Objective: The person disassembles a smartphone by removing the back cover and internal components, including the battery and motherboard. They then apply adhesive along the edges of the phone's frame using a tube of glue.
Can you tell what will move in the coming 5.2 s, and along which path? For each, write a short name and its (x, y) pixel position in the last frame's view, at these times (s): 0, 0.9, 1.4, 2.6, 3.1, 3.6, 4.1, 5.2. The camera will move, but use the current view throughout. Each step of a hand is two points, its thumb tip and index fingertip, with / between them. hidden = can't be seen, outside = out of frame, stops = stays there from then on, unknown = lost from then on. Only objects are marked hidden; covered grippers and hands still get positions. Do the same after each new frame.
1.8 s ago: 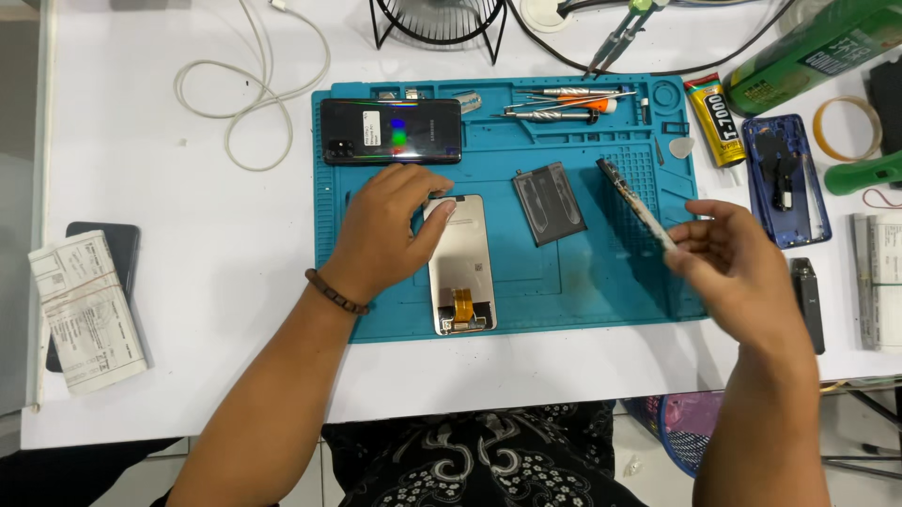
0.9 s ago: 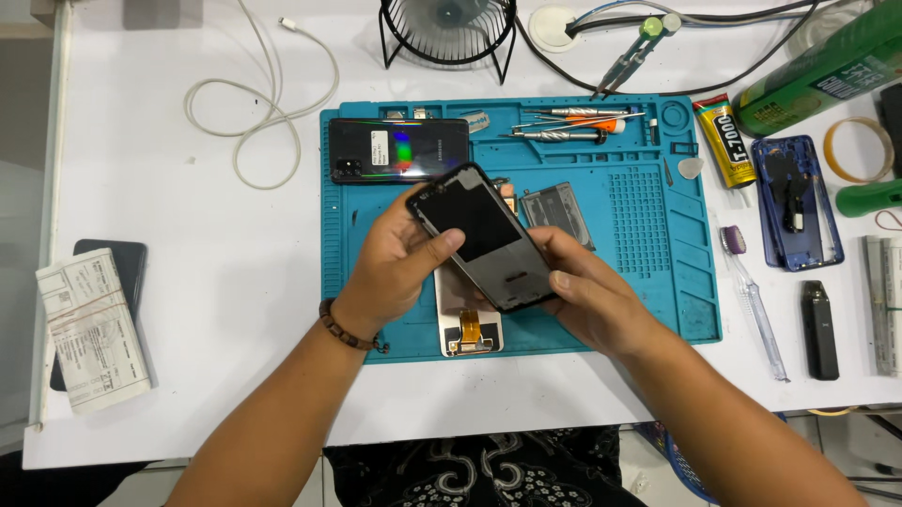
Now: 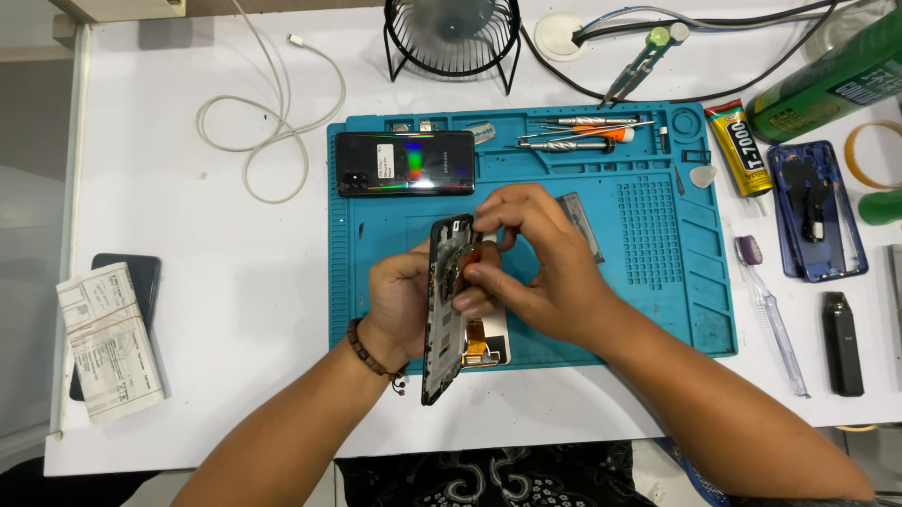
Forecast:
smartphone mid-frame: (445, 307) (472, 289) (474, 290) (480, 281) (483, 283) (484, 285) (478, 287) (474, 288)
motherboard with copper shield: (464, 262) (489, 234) (483, 238) (486, 236) (486, 238) stops
left hand: (453, 265)/(484, 238) (443, 216)/(520, 234) (438, 236)/(507, 237) (450, 250)/(496, 222) (479, 259)/(505, 216) (487, 259)/(496, 214) (480, 256)/(477, 197) (485, 255)/(488, 226)
right hand: (468, 261)/(476, 224) (512, 239)/(529, 212) (515, 239)/(529, 210) (515, 232)/(522, 207) (517, 227)/(530, 195) (514, 229)/(528, 209) (512, 234)/(519, 211) (515, 239)/(512, 226)

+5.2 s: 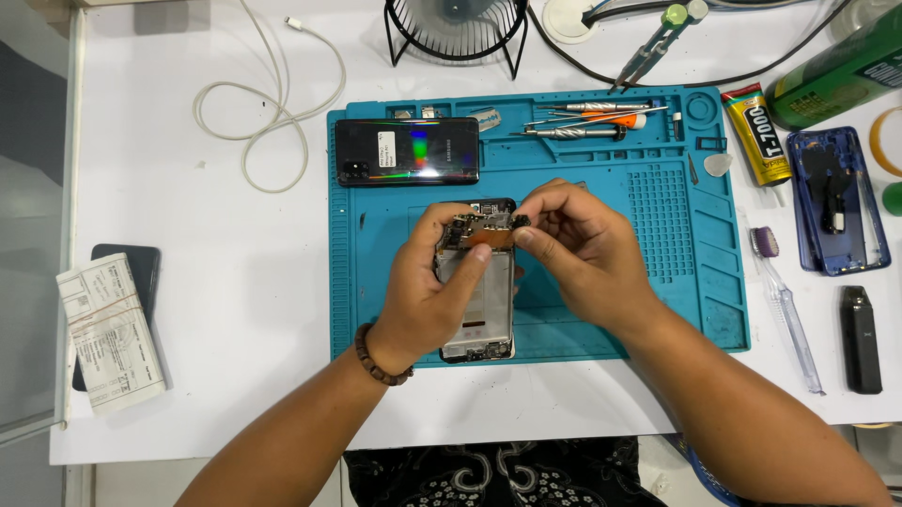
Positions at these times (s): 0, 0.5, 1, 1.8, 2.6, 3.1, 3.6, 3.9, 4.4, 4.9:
smartphone mid-frame: (476, 282) (475, 284) (473, 275) (470, 269) (463, 266) stops
motherboard with copper shield: (482, 232) (481, 233) (469, 226) (456, 237) (457, 243) (465, 251) (468, 255) (452, 238) (463, 250) (462, 253)
left hand: (487, 247)/(491, 217) (485, 236)/(490, 232) (467, 228)/(475, 222) (475, 226)/(454, 237) (471, 245)/(453, 245) (478, 251)/(465, 254) (479, 254)/(461, 257) (461, 237)/(444, 244) (473, 250)/(454, 252) (473, 254)/(455, 254)
right hand: (519, 231)/(517, 217) (518, 232)/(515, 208) (506, 249)/(507, 233) (497, 255)/(501, 236) (524, 255)/(550, 213) (501, 259)/(540, 197) (498, 242)/(531, 183) (506, 240)/(540, 203) (499, 245)/(543, 196) (499, 241)/(539, 192)

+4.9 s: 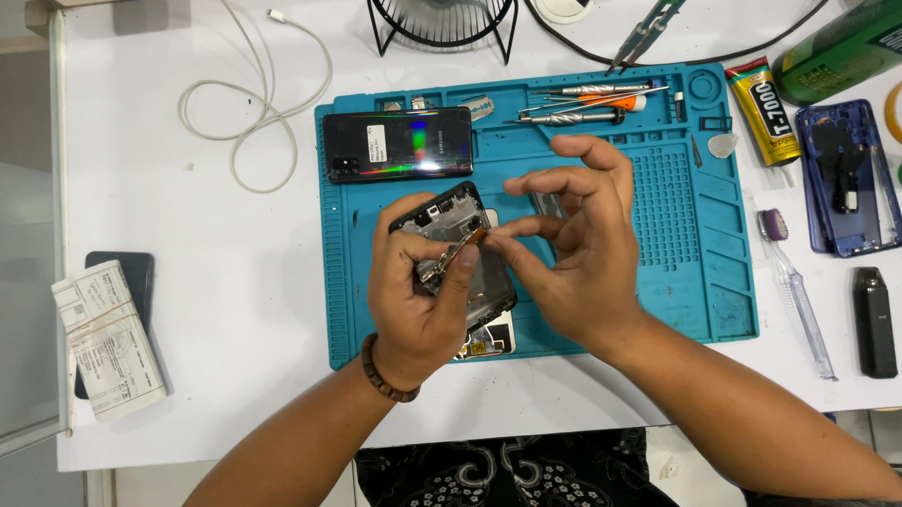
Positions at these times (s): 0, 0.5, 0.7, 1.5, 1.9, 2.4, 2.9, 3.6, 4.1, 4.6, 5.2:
smartphone mid-frame: (454, 261) (460, 262) (457, 260) (459, 260) (459, 261) (461, 261) (467, 268) (449, 263) (455, 266) (461, 267) (469, 278)
motherboard with copper shield: (452, 251) (463, 251) (455, 245) (465, 259) (467, 262) (472, 257) (469, 240) (623, 204) (623, 202) (632, 202) (632, 202)
left hand: (464, 251)/(446, 252) (468, 251)/(451, 254) (459, 246)/(444, 250) (471, 259)/(458, 258) (470, 261)/(457, 263) (471, 258)/(459, 260) (467, 237)/(459, 243) (442, 225)/(434, 193) (455, 234)/(436, 187) (460, 243)/(435, 195) (470, 256)/(448, 208)
right hand: (492, 236)/(531, 184) (491, 234)/(518, 190) (500, 232)/(536, 193) (489, 241)/(534, 183) (488, 238)/(528, 185) (493, 237)/(519, 191) (497, 235)/(496, 206) (649, 181)/(630, 176) (639, 170)/(646, 143) (502, 259)/(504, 257) (508, 253)/(506, 263)

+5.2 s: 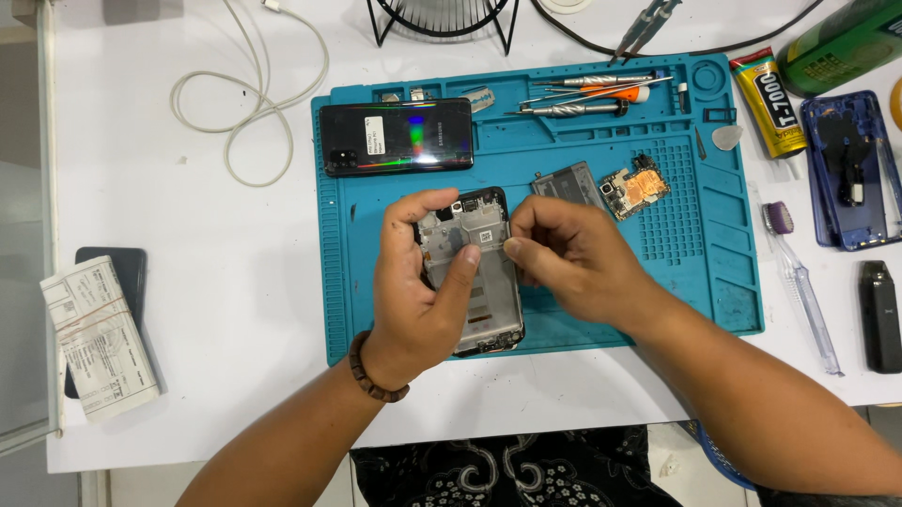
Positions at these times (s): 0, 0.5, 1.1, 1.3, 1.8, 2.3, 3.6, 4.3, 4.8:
smartphone mid-frame: (471, 272) (452, 241) (476, 221) (481, 225) (479, 226) (452, 242) (439, 244) (459, 271) (456, 282)
metal tweezers: (595, 92) (595, 92) (595, 92) (595, 92) (595, 92) (595, 92) (557, 154) (620, 204) (601, 230)
left hand: (471, 248)/(449, 199) (443, 228)/(384, 162) (454, 240)/(412, 149) (472, 259)/(421, 149) (464, 256)/(419, 154) (441, 218)/(393, 138) (435, 213)/(398, 140) (465, 225)/(445, 165) (466, 227)/(448, 178)
right hand: (510, 246)/(508, 257) (500, 247)/(494, 242) (523, 222)/(512, 224) (526, 226)/(509, 218) (524, 226)/(507, 216) (504, 264)/(495, 239) (532, 173)/(537, 159) (552, 209)/(575, 189) (525, 225)/(529, 209)

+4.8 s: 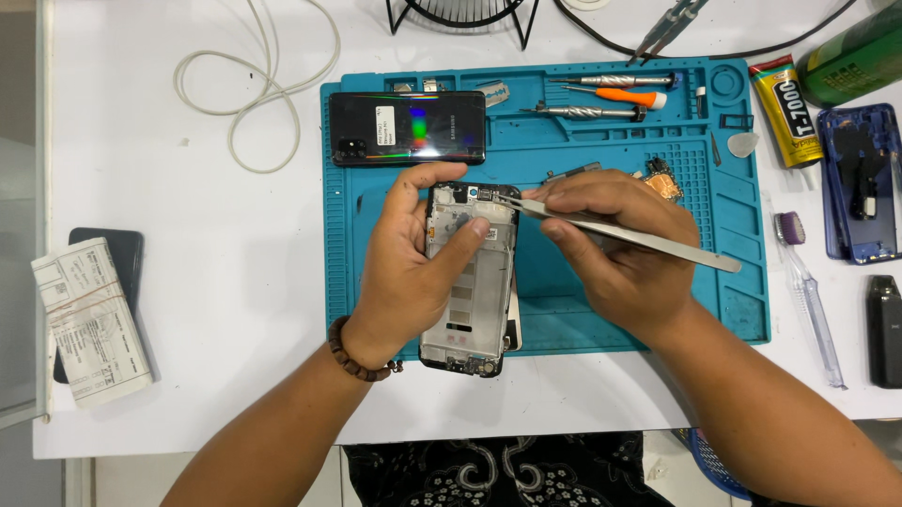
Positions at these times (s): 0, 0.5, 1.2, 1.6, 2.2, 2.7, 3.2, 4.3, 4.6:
smartphone mid-frame: (468, 279) (464, 281) (458, 284) (458, 284) (458, 272) (457, 273) (439, 250) (487, 248) (473, 249)
metal tweezers: (620, 232) (606, 241) (600, 253) (602, 250) (606, 225) (599, 218) (631, 195) (615, 201) (585, 224)
left hand: (482, 223)/(464, 172) (482, 222)/(465, 187) (479, 224)/(453, 194) (478, 222)/(455, 195) (480, 224)/(483, 218) (468, 224)/(472, 233) (425, 186)/(433, 201) (252, 125)/(169, 65) (469, 218)/(438, 155)
right hand: (544, 224)/(550, 207) (534, 230)/(540, 217) (529, 244)/(537, 225) (534, 245)/(537, 226) (550, 228)/(544, 207) (556, 221)/(544, 209) (607, 195)/(583, 188) (532, 250)/(589, 257) (516, 255)/(571, 267)

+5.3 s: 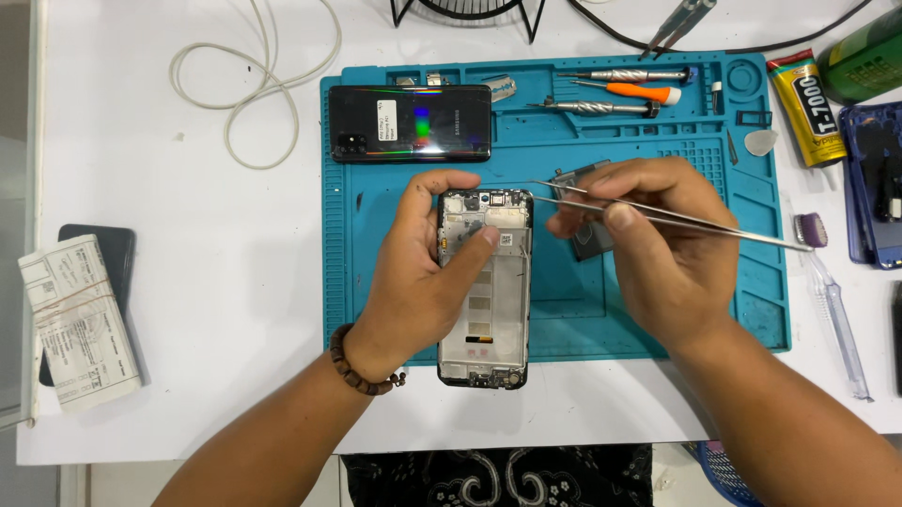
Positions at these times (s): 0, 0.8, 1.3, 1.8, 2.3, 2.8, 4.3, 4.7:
smartphone mid-frame: (483, 289) (482, 298) (475, 303) (469, 302) (465, 305) (466, 305) (459, 301) (459, 300)
metal tweezers: (671, 217) (634, 259) (621, 280) (604, 295) (596, 294) (595, 294) (589, 304) (584, 303)
left hand: (493, 232)/(478, 185) (494, 232)/(484, 193) (498, 239)/(478, 208) (491, 235)/(470, 208) (487, 233)/(466, 205) (487, 233)/(466, 206) (483, 232)/(463, 211) (482, 232)/(460, 210)
right hand: (617, 211)/(599, 194) (556, 238)/(555, 228) (547, 252)/(546, 242) (531, 257)/(528, 250) (527, 256)/(523, 248) (527, 256)/(523, 248) (518, 261)/(513, 251) (516, 258)/(511, 250)

